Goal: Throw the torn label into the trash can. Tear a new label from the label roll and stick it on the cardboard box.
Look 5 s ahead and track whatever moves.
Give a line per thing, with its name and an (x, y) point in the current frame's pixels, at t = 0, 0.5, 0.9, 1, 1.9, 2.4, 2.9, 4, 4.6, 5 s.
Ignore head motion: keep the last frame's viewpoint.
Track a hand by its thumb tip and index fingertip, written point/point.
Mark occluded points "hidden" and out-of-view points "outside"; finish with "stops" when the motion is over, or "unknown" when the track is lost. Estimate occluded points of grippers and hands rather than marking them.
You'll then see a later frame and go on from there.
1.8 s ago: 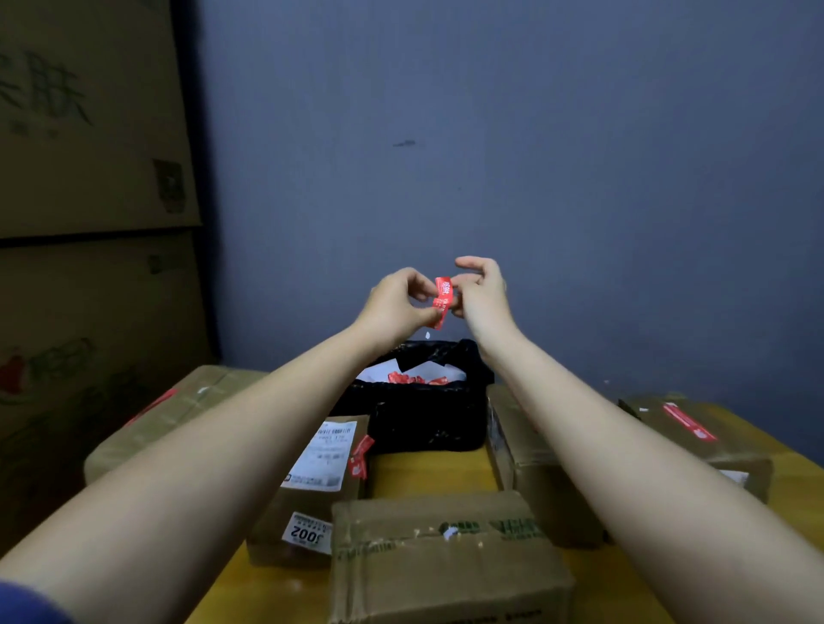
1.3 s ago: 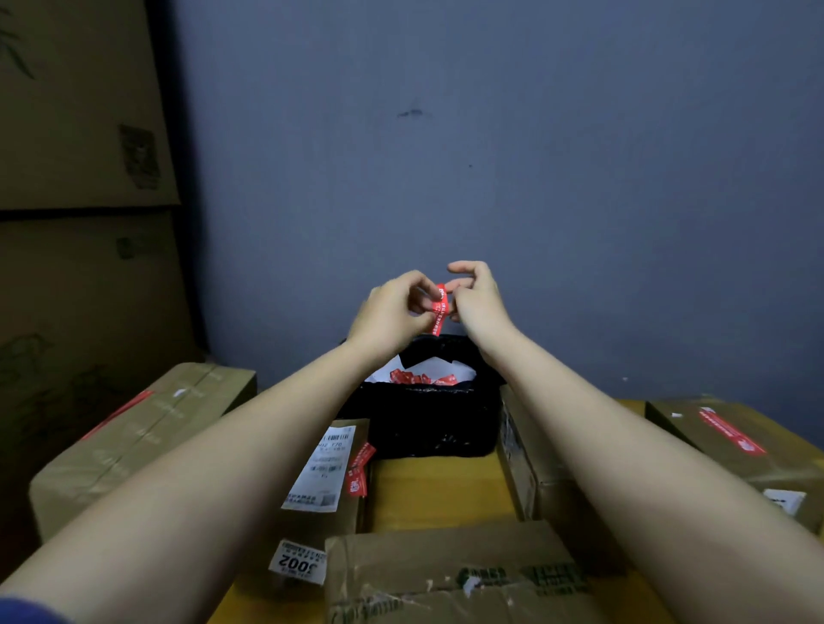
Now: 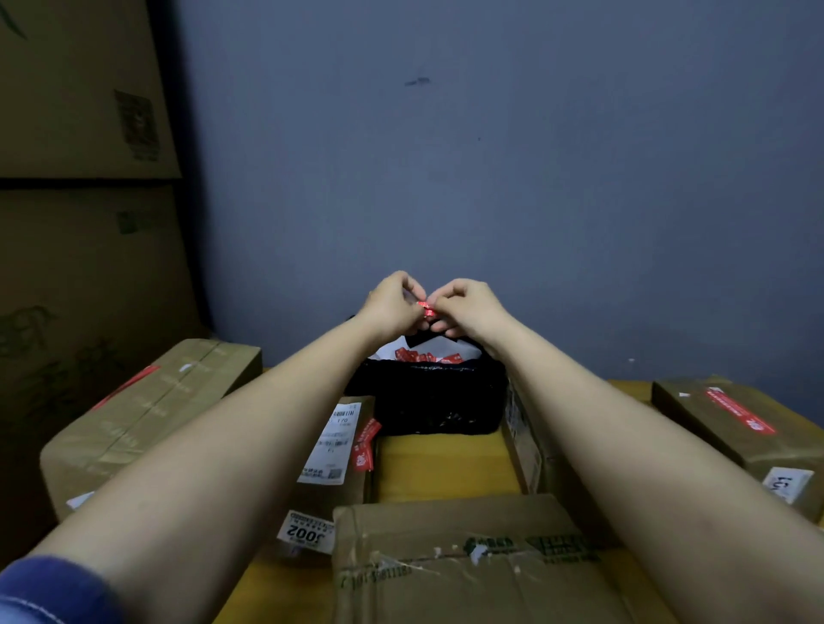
crumpled torn red label: (427, 310) (442, 340) (443, 350) (442, 354) stops
red label sticker: hidden hidden hidden hidden hidden hidden hidden outside (814, 586) (814, 588)
left hand: (420, 305)/(421, 299) (416, 331)/(428, 327) (420, 335)/(430, 331) (418, 335)/(429, 333) (421, 332)/(429, 337) (539, 291)/(516, 311) (789, 452)/(768, 439) (815, 600)/(823, 561) (806, 601)/(798, 544) (811, 606)/(796, 543)
right hand: (434, 301)/(432, 303) (454, 338)/(444, 340) (460, 342)/(446, 343) (456, 345)/(444, 347) (465, 305)/(464, 311) (564, 273)/(572, 301) outside/(822, 450) outside outside outside

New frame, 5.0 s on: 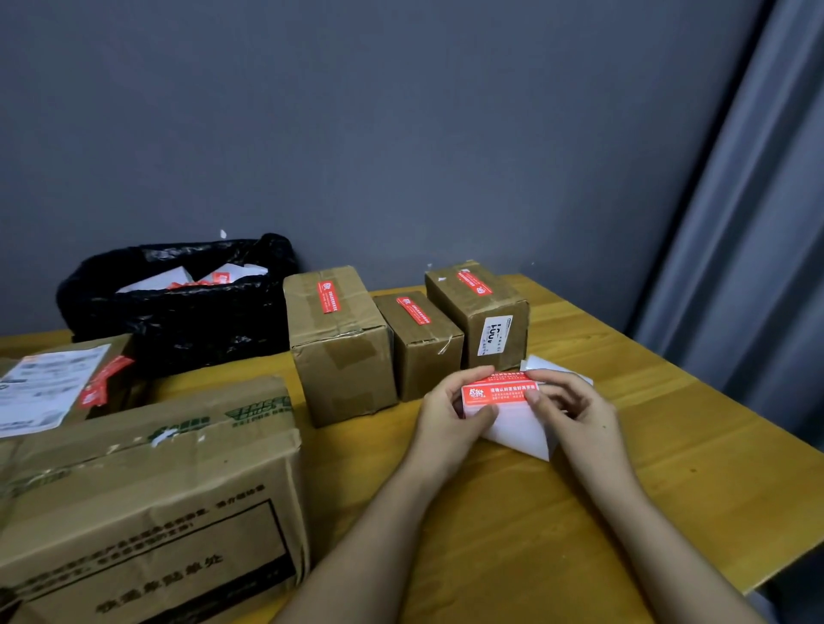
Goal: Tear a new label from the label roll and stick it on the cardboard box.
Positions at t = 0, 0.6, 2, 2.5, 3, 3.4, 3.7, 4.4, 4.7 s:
red label sticker: (500, 394) (496, 391) (543, 386) (489, 349) (214, 317) (142, 371) (164, 403) (180, 427) (187, 427)
left hand: (496, 406)/(492, 367) (497, 410)/(491, 367) (516, 422)/(473, 351) (443, 327)/(444, 312) (101, 310)/(98, 301) (11, 354)/(4, 346) (45, 386)/(38, 370) (67, 399)/(72, 376) (70, 400)/(76, 379)
right hand: (527, 392)/(525, 375) (526, 396)/(524, 385) (589, 371)/(587, 361) (528, 340)/(549, 320) (256, 295)/(257, 265) (158, 338)/(175, 309) (183, 362)/(183, 339) (191, 387)/(179, 355) (198, 390)/(183, 358)

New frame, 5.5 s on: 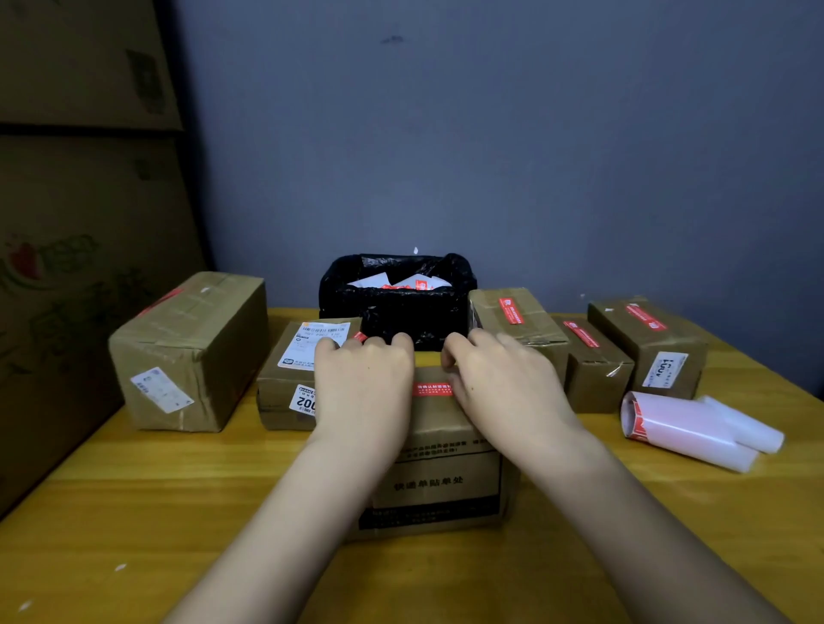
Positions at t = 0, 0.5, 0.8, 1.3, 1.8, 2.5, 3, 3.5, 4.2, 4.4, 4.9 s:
red label sticker: (433, 390) (431, 387) (432, 387) (440, 386) (440, 386) (440, 386) (446, 388) (471, 307) (435, 313) (436, 314) (447, 317)
cardboard box with green-printed tape and black print: (433, 457) (433, 457) (433, 457) (433, 457) (433, 457) (433, 457) (444, 456) (462, 383) (434, 358) (436, 354) (445, 353)
left hand: (388, 352)/(396, 350) (384, 353)/(385, 345) (377, 355)/(383, 348) (463, 459)/(439, 323) (449, 438)/(423, 337) (436, 436)/(399, 336) (430, 445)/(411, 345) (468, 377)/(407, 301) (430, 335)/(399, 323) (432, 341)/(407, 320) (431, 338)/(406, 324)
right hand: (454, 358)/(442, 336) (463, 357)/(449, 336) (472, 360)/(462, 333) (433, 447)/(426, 348) (423, 438)/(449, 344) (452, 427)/(476, 346) (509, 461)/(491, 373) (479, 358)/(531, 296) (440, 373)/(464, 320) (446, 384)/(463, 335) (461, 385)/(467, 338)

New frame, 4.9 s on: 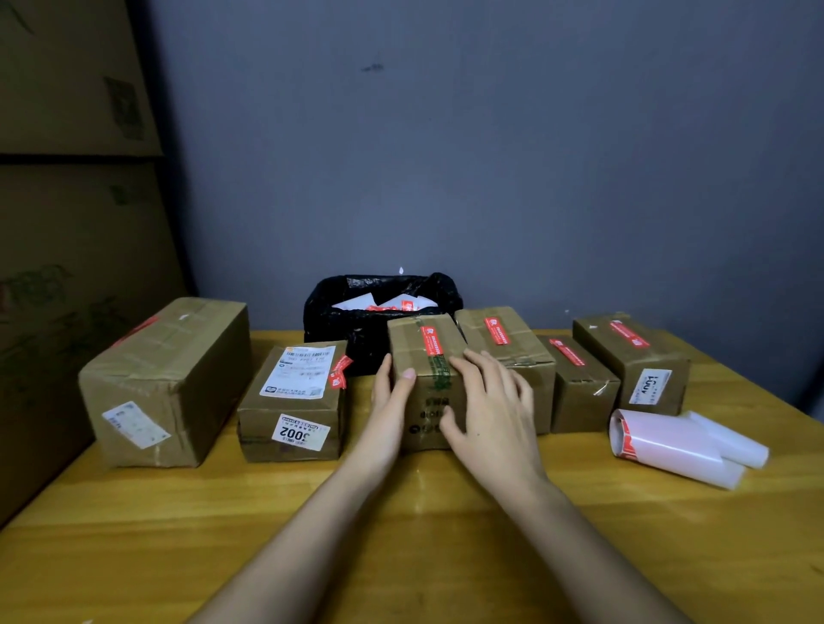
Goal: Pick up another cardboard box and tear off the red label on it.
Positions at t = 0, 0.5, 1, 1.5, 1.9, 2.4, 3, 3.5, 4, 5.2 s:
HORIEN cardboard box with 3002 sticker: (295, 400) (295, 400) (295, 400) (302, 399) (289, 343) (362, 309) (479, 387) (494, 382) (452, 351) (382, 283)
red label sticker: hidden hidden hidden hidden hidden (321, 271) (459, 353) (484, 393) (454, 367) (388, 284)
left hand: (417, 362)/(392, 348) (399, 368)/(392, 333) (270, 368)/(264, 345) (274, 385)/(258, 387) (257, 364)/(223, 367) (358, 412)/(275, 312) (399, 462)/(393, 346) (410, 429)/(418, 354) (372, 417)/(396, 328) (324, 262)/(321, 262)
right hand: (448, 410)/(453, 361) (429, 393)/(427, 356) (309, 381)/(346, 337) (322, 396)/(347, 391) (334, 392)/(358, 354) (457, 329)/(446, 312) (575, 340)/(531, 343) (569, 379)/(544, 368) (539, 332)/(499, 323) (434, 285)/(427, 273)

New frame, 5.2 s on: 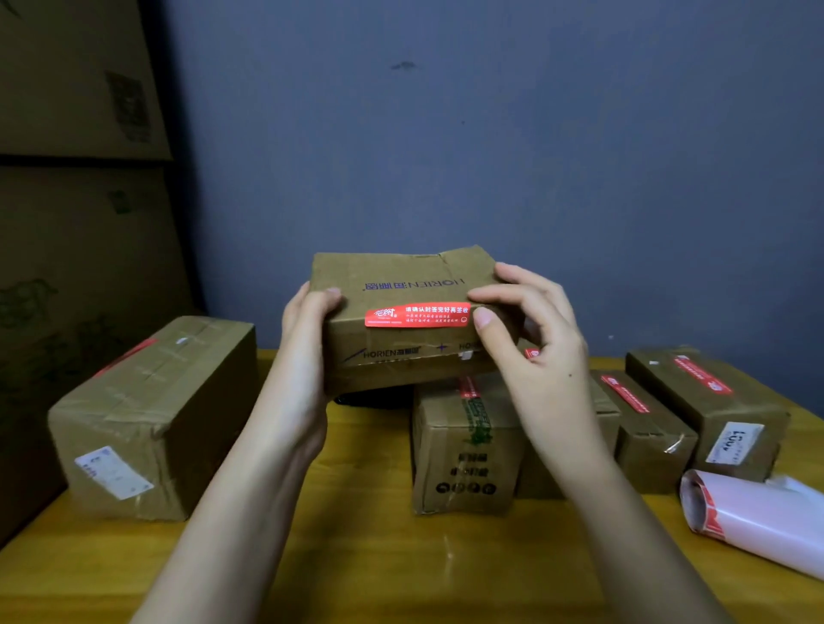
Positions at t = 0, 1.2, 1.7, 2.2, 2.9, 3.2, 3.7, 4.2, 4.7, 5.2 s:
HORIEN cardboard box with 3002 sticker: (412, 316) (420, 314) (419, 313) (432, 322) (420, 300) (412, 301) (395, 282) (383, 273) (387, 268) (392, 272)
red label sticker: (418, 315) (431, 320) (433, 319) (441, 315) (446, 311) (450, 319) (454, 321) (448, 315) stops
left hand: (340, 287)/(337, 283) (353, 290)/(318, 275) (356, 290)/(319, 279) (361, 298)/(353, 298) (371, 292)/(327, 281) (375, 302)/(318, 274) (375, 310)/(296, 263) (367, 309)/(280, 265) (365, 308)/(281, 266) (373, 311)/(286, 266)
right hand: (478, 319)/(469, 304) (485, 314)/(482, 314) (486, 313)/(485, 310) (481, 317)/(512, 271) (491, 303)/(490, 308) (489, 307)/(492, 313) (485, 313)/(494, 308) (473, 316)/(470, 300) (459, 317)/(455, 318) (482, 306)/(480, 311)

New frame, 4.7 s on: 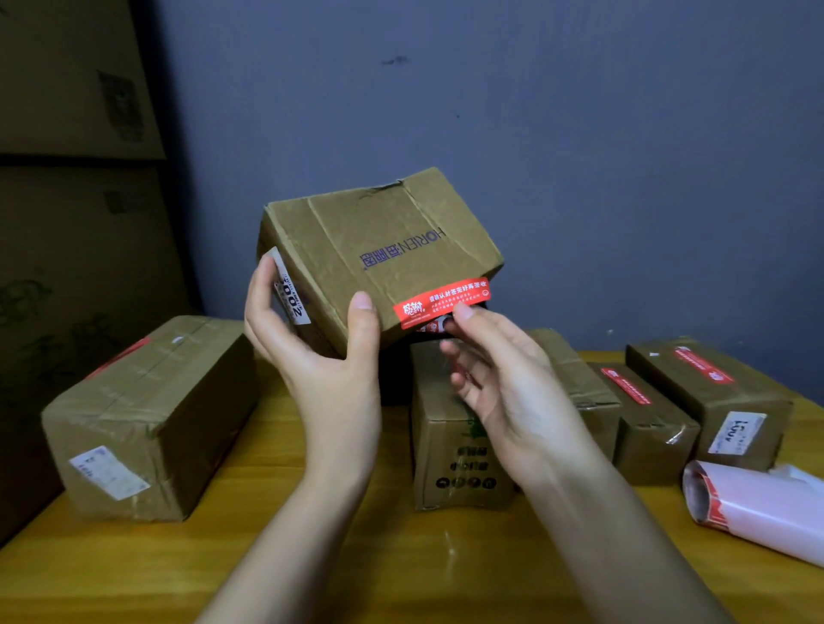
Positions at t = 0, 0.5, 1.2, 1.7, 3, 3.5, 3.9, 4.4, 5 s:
HORIEN cardboard box with 3002 sticker: (379, 259) (384, 263) (387, 268) (382, 270) (484, 373) (560, 556) (525, 623) stops
red label sticker: (443, 302) (446, 303) (451, 306) (450, 307) (553, 267) (605, 425) (563, 497) (586, 457) (546, 394)
left hand: (358, 300)/(273, 259) (366, 304)/(278, 260) (369, 305)/(284, 261) (368, 302)/(282, 257) (427, 339)/(320, 214) (461, 441)/(445, 399) (464, 504)/(446, 485) (427, 460)/(425, 452) (480, 384)/(482, 405)
right hand: (454, 309)/(450, 310) (477, 296)/(475, 302) (487, 296)/(491, 302) (484, 306)/(491, 311) (613, 273)/(586, 284) (663, 420)/(666, 451) (606, 494)/(602, 508) (631, 452)/(623, 466) (602, 396)/(588, 406)

